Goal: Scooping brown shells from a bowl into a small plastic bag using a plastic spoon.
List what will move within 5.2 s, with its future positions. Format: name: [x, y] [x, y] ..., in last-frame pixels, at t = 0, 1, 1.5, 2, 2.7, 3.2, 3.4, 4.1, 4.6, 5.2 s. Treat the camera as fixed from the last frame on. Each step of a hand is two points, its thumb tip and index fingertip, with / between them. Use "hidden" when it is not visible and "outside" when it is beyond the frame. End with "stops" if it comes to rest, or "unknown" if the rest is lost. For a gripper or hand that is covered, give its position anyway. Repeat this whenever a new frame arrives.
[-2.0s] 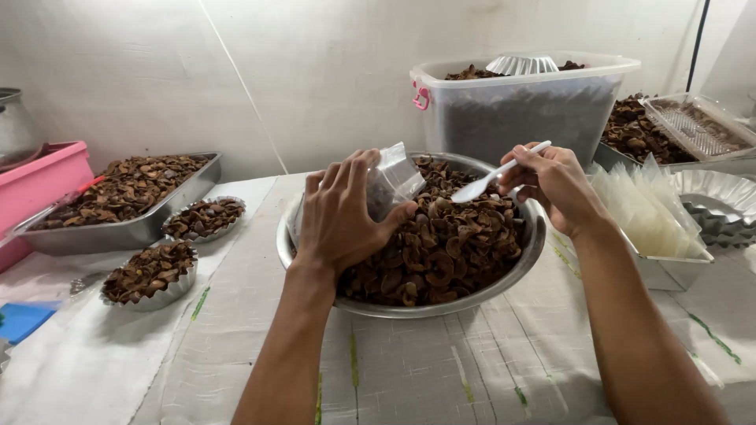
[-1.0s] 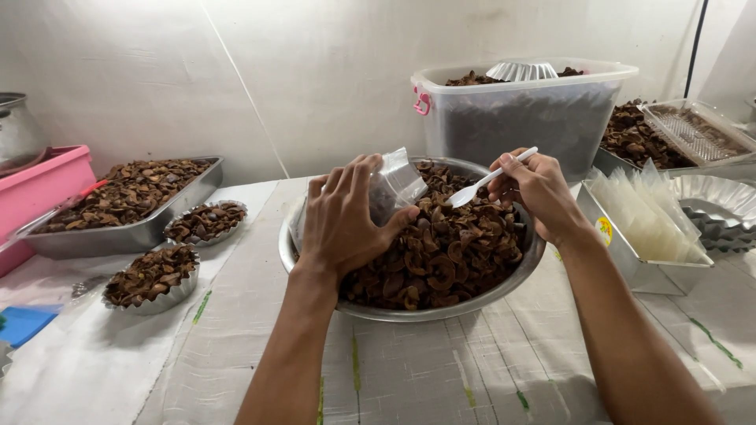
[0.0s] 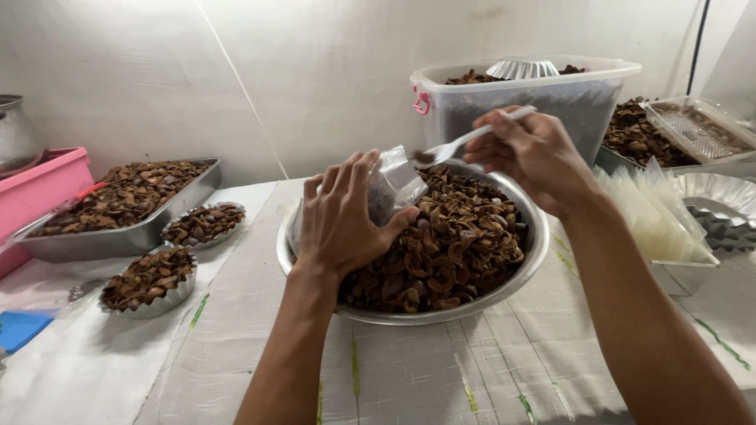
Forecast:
white plastic spoon: [472, 135] [512, 145] [483, 163] [491, 167] [487, 172] [487, 129] [427, 141] [412, 151] [540, 139] [530, 171]
small clear plastic bag: [376, 196] [326, 172] [337, 176] [370, 183] [381, 187] [381, 192] [381, 191] [376, 189] [373, 187] [378, 191]
left hand: [416, 216]/[375, 153] [349, 138]/[321, 111] [377, 158]/[322, 124] [413, 189]/[367, 133] [431, 199]/[385, 139] [429, 206]/[389, 139] [427, 206]/[387, 135] [425, 202]/[382, 131] [422, 208]/[378, 137] [424, 213]/[382, 148]
right hand: [499, 116]/[478, 128] [538, 125]/[527, 129] [488, 148]/[484, 156] [504, 147]/[495, 159] [499, 151]/[491, 166] [517, 104]/[500, 117] [435, 122]/[428, 137] [418, 137]/[412, 150] [568, 112]/[544, 133] [549, 140]/[529, 162]

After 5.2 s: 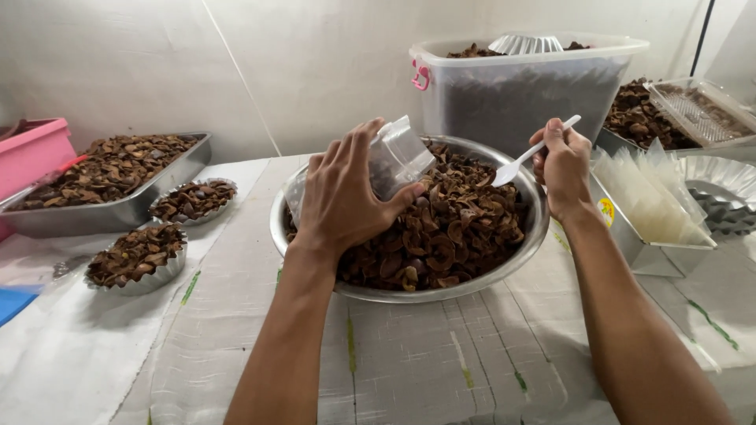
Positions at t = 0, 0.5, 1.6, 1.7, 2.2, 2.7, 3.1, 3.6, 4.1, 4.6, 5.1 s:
white plastic spoon: [533, 151] [524, 154] [493, 163] [497, 163] [492, 163] [491, 158] [490, 152] [489, 152] [466, 167] [477, 168] [482, 170]
right hand: [553, 119]/[532, 142] [543, 128]/[527, 145] [508, 141]/[497, 156] [512, 140]/[501, 156] [503, 142]/[490, 160] [505, 137]/[490, 154] [506, 129]/[490, 146] [504, 132]/[490, 150] [463, 150]/[463, 174] [474, 146]/[471, 174] [496, 147]/[481, 168]

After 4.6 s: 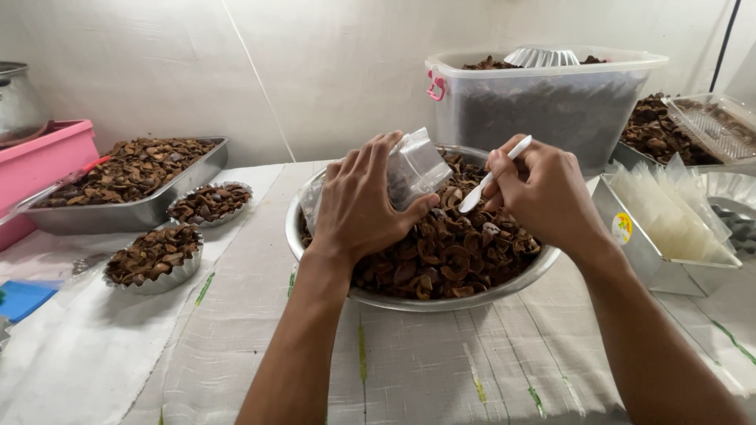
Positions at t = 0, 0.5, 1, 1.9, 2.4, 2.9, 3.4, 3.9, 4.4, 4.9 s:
white plastic spoon: [493, 176] [497, 179] [498, 181] [525, 122] [484, 116] [494, 163] [497, 164] [502, 159] [498, 122] [471, 147]
left hand: [436, 202]/[398, 136] [437, 202]/[399, 137] [436, 200]/[399, 135] [437, 203]/[399, 135] [435, 193]/[390, 123] [437, 198]/[396, 131] [437, 202]/[399, 138] stops
right hand: [490, 154]/[487, 182] [512, 157]/[496, 176] [506, 163]/[493, 179] [553, 100]/[532, 111] [509, 92]/[490, 113] [501, 141]/[492, 161] [507, 144]/[491, 166] [515, 139]/[499, 157] [522, 101]/[498, 118] [494, 126]/[471, 144]

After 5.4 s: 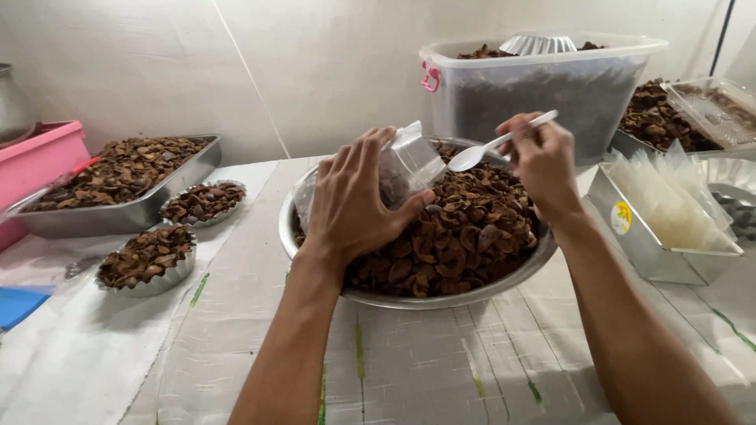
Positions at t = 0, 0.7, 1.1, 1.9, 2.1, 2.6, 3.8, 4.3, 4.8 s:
white plastic spoon: [499, 142] [478, 162] [486, 152] [469, 141] [498, 136] [480, 156] [472, 152] [475, 156] [481, 154]
right hand: [516, 118]/[500, 134] [487, 144]/[473, 161] [506, 130]/[489, 147] [492, 133]/[473, 134] [523, 121]/[501, 130] [487, 141]/[474, 152] [489, 137]/[471, 144] [481, 147]/[467, 151] [497, 135]/[475, 147]

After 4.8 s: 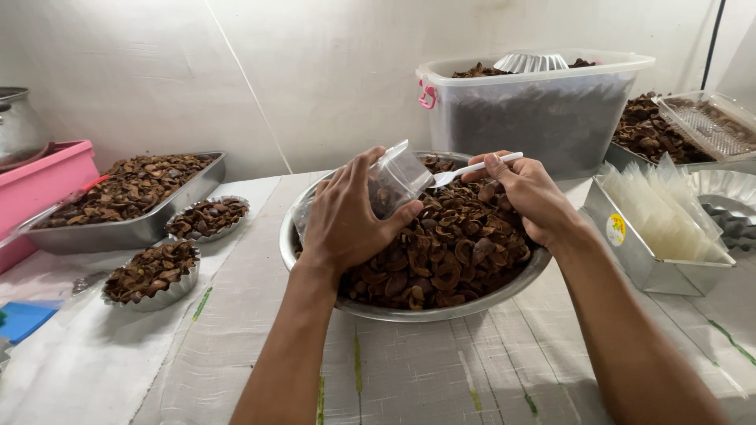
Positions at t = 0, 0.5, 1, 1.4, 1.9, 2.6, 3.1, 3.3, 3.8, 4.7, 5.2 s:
white plastic spoon: [474, 168] [484, 142] [504, 151] [537, 156] [524, 162] [524, 169] [515, 172] [515, 170] [513, 169] [499, 142] [489, 152]
right hand: [488, 150]/[468, 161] [514, 129]/[488, 136] [522, 131]/[502, 146] [549, 133]/[534, 154] [538, 138]/[518, 157] [544, 146]/[524, 160] [533, 148]/[513, 161] [534, 149]/[514, 161] [525, 147]/[508, 161] [519, 122]/[507, 136] [512, 128]/[499, 142]

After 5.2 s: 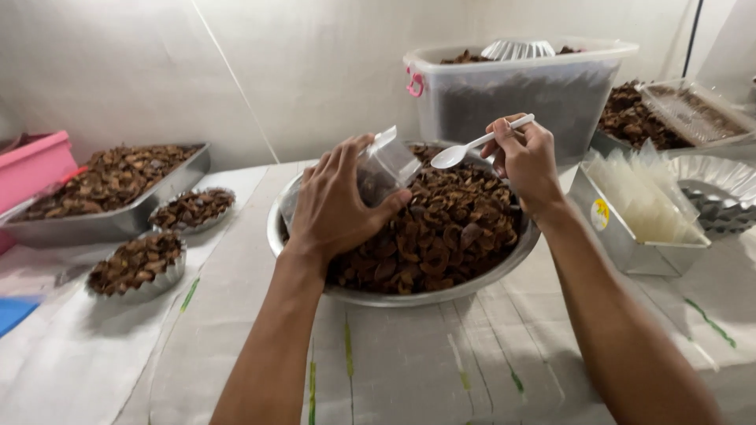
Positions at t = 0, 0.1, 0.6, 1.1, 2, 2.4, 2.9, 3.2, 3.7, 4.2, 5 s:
white plastic spoon: [478, 142] [476, 147] [468, 159] [469, 158] [472, 159] [468, 160] [470, 157] [469, 156] [468, 160] [475, 149] [457, 164]
right hand: [501, 117]/[488, 132] [499, 123]/[486, 136] [484, 134]/[474, 146] [486, 135]/[475, 145] [489, 136]/[478, 146] [485, 138]/[476, 149] [490, 132]/[475, 144] [486, 132]/[472, 146] [483, 136]/[472, 148] [491, 133]/[478, 137] [472, 148]/[460, 155]

